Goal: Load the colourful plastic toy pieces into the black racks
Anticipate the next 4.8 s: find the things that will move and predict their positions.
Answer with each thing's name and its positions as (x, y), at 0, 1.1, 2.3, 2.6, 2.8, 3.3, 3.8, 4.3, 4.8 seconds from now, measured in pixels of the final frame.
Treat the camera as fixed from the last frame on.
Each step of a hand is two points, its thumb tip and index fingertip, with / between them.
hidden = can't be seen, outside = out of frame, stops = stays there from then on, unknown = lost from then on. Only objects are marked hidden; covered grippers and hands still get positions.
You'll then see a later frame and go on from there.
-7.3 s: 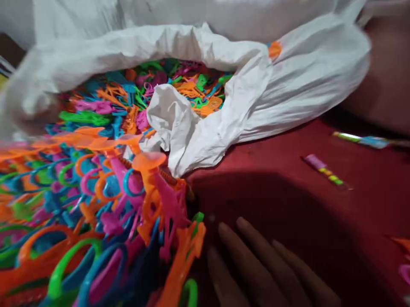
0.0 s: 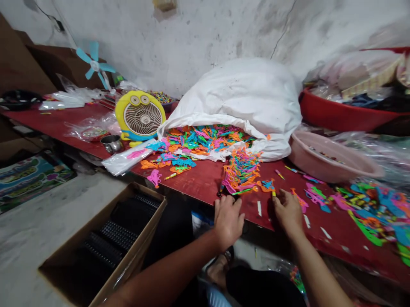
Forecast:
left hand: (244, 215)/(243, 202) (247, 204)/(237, 183) (235, 194)/(223, 172) (237, 195)/(223, 172) (236, 193)/(226, 172) (234, 188)/(227, 177) (239, 189)/(229, 180) (241, 193)/(235, 191) (232, 194)/(231, 190)

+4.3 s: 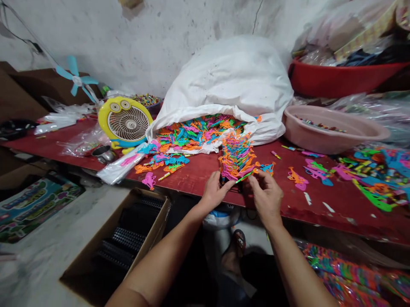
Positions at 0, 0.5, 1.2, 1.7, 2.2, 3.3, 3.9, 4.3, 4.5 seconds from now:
black rack filled with colourful toy pieces: (236, 159) (237, 160) (253, 163) (256, 166) (254, 166) (220, 160) (219, 155) stops
blue and orange plastic toy pieces: (265, 169) (265, 169) (287, 176) (310, 185) (304, 186) hidden (254, 186) (240, 182) (239, 180)
left hand: (234, 181)/(228, 180) (226, 183)/(225, 180) (249, 198)/(246, 189) (244, 184)/(232, 161) (254, 193)/(236, 174) (204, 176)/(202, 173) (201, 171)/(202, 172) (194, 177)/(199, 177) (193, 178)/(198, 176)
right hand: (252, 176)/(251, 173) (262, 182)/(263, 175) (279, 185)/(281, 185) (295, 193)/(304, 197) (292, 190)/(291, 196) unknown

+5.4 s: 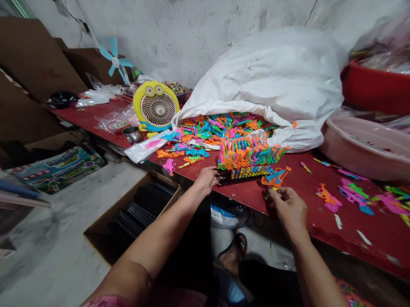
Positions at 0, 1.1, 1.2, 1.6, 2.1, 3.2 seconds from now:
black rack filled with colourful toy pieces: (249, 159) (257, 163) (259, 165) (260, 168) (268, 174) (270, 173)
blue and orange plastic toy pieces: (274, 177) (306, 182) (306, 181) (302, 184) (307, 188) (307, 188)
left hand: (222, 173)/(225, 169) (227, 168)/(232, 167) (227, 169)/(232, 167) (230, 172)/(231, 167) (234, 187)/(231, 164) (245, 191)/(236, 167)
right hand: (269, 188)/(274, 194) (297, 189)/(300, 200) (301, 190)/(305, 200) (307, 200)/(311, 197) (261, 198)/(259, 192) (255, 195)/(251, 192)

